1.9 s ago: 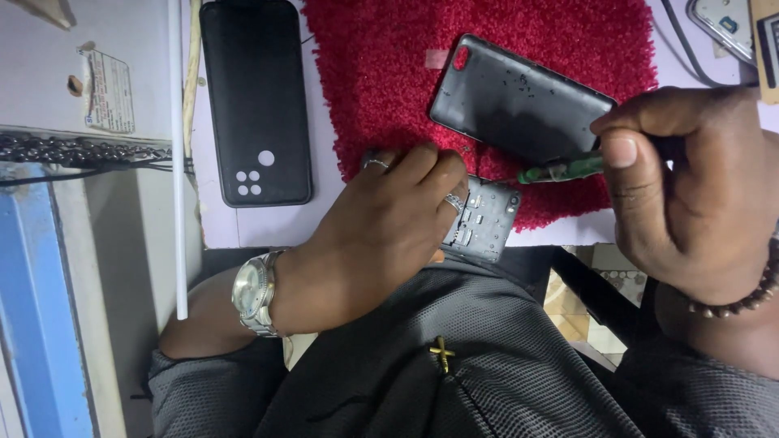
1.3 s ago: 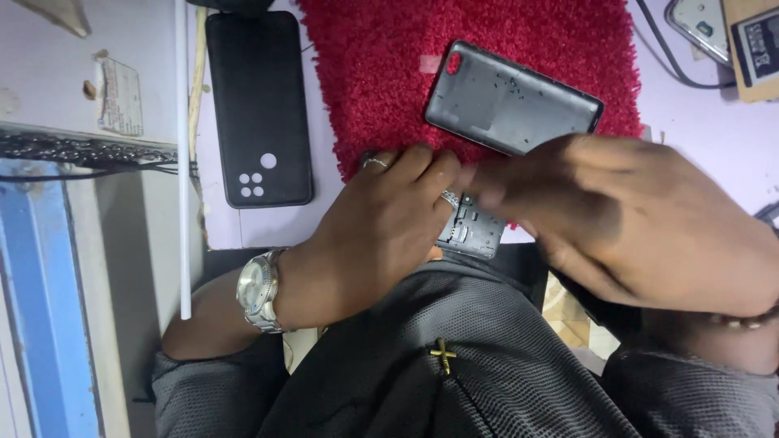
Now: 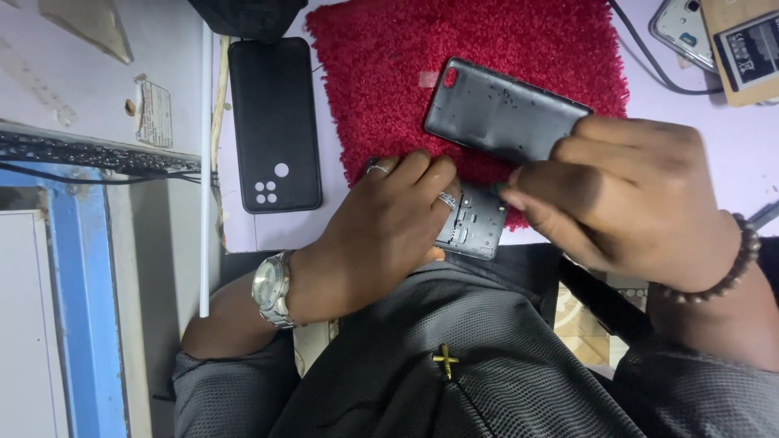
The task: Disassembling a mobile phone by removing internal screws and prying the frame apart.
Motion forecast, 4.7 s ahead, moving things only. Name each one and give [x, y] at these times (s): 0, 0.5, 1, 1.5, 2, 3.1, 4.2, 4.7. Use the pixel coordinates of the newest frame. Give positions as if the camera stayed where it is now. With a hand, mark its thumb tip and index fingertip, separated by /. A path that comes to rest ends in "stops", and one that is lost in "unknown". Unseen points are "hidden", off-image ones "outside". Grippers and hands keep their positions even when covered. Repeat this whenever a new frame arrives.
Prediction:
green-handled screwdriver: hidden [518, 208] [505, 252] [515, 236] [525, 221] [569, 203] stops
opened phone body: [455, 219] [453, 237] [447, 278] [454, 259] [452, 256] [438, 262] stops
left hand: [441, 264]/[429, 225] [439, 282]/[446, 223] [424, 313]/[442, 245] [454, 307]/[442, 228] [442, 320]/[438, 231] [440, 212]/[440, 213] [448, 217]/[431, 227] [438, 221]/[428, 243]
right hand: [510, 192]/[530, 185] [529, 208]/[527, 198] [511, 262]/[528, 251] [523, 241]/[524, 245] [512, 245]/[543, 221] [530, 205]/[534, 202] [528, 207]/[534, 205] [526, 212]/[528, 208]

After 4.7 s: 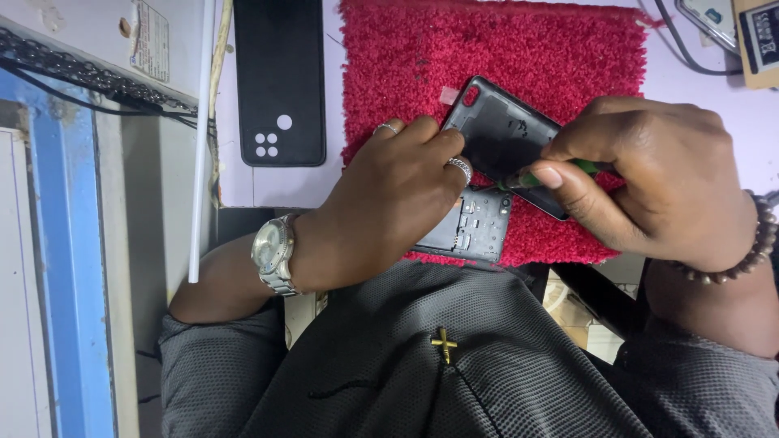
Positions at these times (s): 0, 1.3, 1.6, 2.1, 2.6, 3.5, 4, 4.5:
green-handled screwdriver: [577, 168] [634, 135] [641, 140] [553, 174] [538, 190] [527, 173] [523, 164] [542, 161]
left hand: [445, 177]/[433, 200] [478, 190]/[476, 176] [484, 211]/[522, 150] [393, 198]/[394, 209] [396, 177]/[396, 209] [413, 175]/[404, 197] [407, 172]/[400, 201] [422, 173]/[424, 185]
right hand: [538, 170]/[538, 171] [592, 123]/[596, 131] [603, 127]/[611, 128] [518, 166]/[531, 170] [513, 180]/[521, 197] [475, 178]/[508, 174] [518, 179]/[508, 159] [516, 165]/[525, 163]

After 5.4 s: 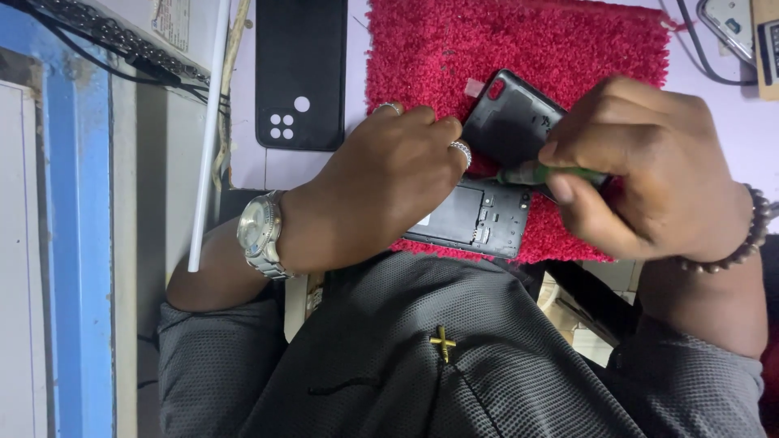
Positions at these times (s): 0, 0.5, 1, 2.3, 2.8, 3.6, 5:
green-handled screwdriver: [554, 174] [549, 176] [582, 151] [578, 152] [641, 178] hidden hidden
left hand: [439, 163]/[442, 175] [444, 161]/[435, 183] [443, 161]/[436, 182] [442, 168]/[451, 168] [442, 166]/[454, 170] [435, 178]/[419, 168] [423, 159]/[420, 187]
right hand: [554, 176]/[549, 169] [520, 204]/[551, 163] [550, 146]/[551, 152] [544, 150]/[547, 153] [670, 164]/[649, 150] [474, 172]/[500, 183] [622, 130]/[619, 123]

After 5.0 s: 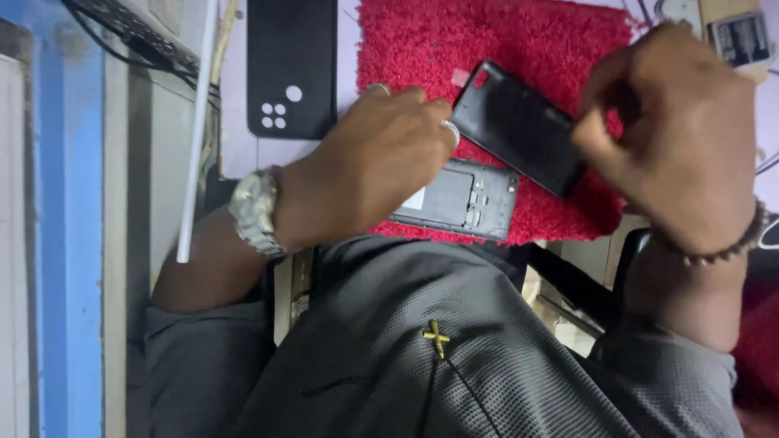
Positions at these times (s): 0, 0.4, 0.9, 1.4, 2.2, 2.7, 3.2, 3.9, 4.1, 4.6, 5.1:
green-handled screwdriver: hidden hidden hidden hidden [564, 144] [565, 141] [556, 162] [562, 152] [556, 149] [546, 157] [558, 162]
opened phone body: [446, 195] [472, 194] [469, 194] [486, 199] stops
dark phone back cover: [520, 128] [520, 128] [520, 128] [514, 110] [512, 98] stops
left hand: [414, 147]/[412, 174] [459, 149]/[448, 159] [425, 216]/[416, 181] [442, 244]/[444, 185] [435, 186]/[428, 169] [441, 165]/[433, 169] [445, 153]/[436, 168] [455, 173]/[441, 166] [459, 169]/[458, 150] [475, 161]/[443, 161] [474, 169]/[452, 167]
right hand: [597, 115]/[594, 107] [546, 124]/[550, 105] [569, 115]/[599, 94] [577, 113]/[585, 105] [576, 131]/[597, 125] [535, 141]/[566, 123] [520, 165]/[521, 126] [502, 182]/[558, 143] [507, 168]/[539, 141] [496, 155]/[536, 145] [503, 156]/[555, 178]

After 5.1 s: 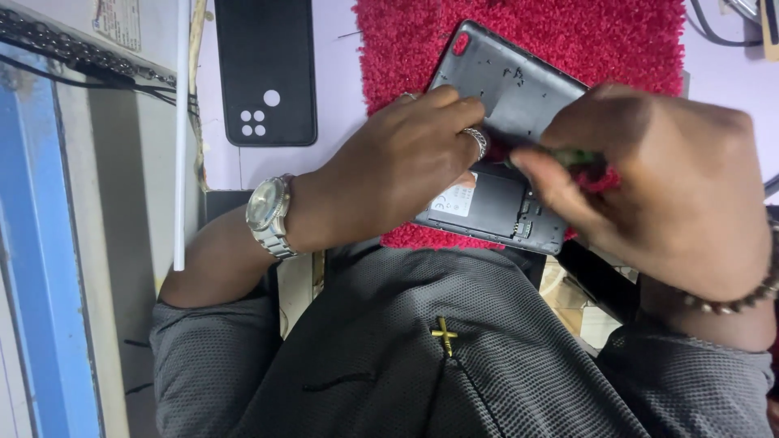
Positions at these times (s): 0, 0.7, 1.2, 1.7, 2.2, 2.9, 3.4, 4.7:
green-handled screwdriver: [575, 159] [574, 141] [574, 150] [575, 145] [584, 135] [594, 139] [598, 139] [485, 160]
left hand: [478, 168]/[452, 167] [490, 148]/[482, 135] [470, 120]/[459, 136] [468, 128]/[473, 143] [482, 161]/[475, 168] [485, 177]/[464, 171] [443, 129]/[445, 131] [435, 149]/[435, 155]
right hand: [510, 154]/[572, 177] [544, 146]/[559, 132] [539, 161]/[559, 142] [560, 157]/[557, 133] [557, 148]/[539, 101] [568, 124]/[566, 133] [573, 128]/[571, 122] [484, 183]/[509, 160]

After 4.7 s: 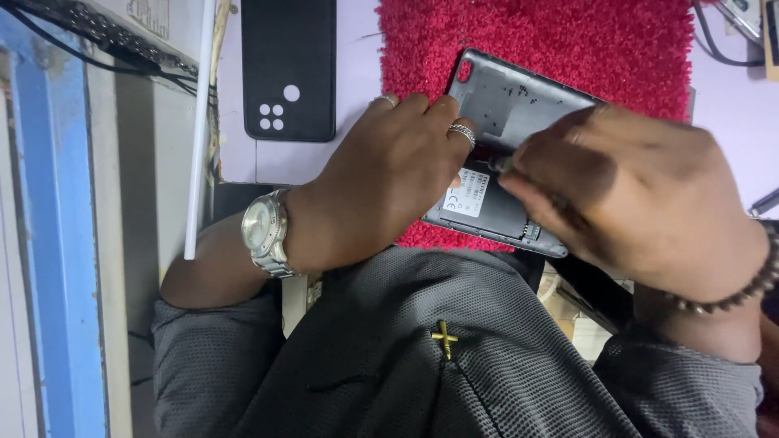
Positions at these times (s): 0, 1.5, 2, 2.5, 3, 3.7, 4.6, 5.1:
green-handled screwdriver: [504, 163] [575, 139] [569, 150] [578, 164] [584, 138] [619, 118] [647, 60] [653, 91]
opened phone body: [497, 208] [504, 208] [500, 208] [505, 206] [506, 205] [508, 207] [512, 207] [470, 199]
left hand: [454, 151]/[453, 157] [453, 134]/[462, 158] [442, 141]/[462, 153] [461, 153]/[455, 180] [446, 150]/[462, 163] [466, 137]/[464, 156] [493, 81]/[507, 44] [493, 78]/[489, 16]
right hand: [502, 185]/[528, 164] [545, 142]/[545, 112] [511, 219]/[562, 119] [553, 189]/[549, 153] [542, 138]/[543, 123] [581, 120]/[609, 90] [610, 83]/[667, 83] [455, 250]/[474, 143]

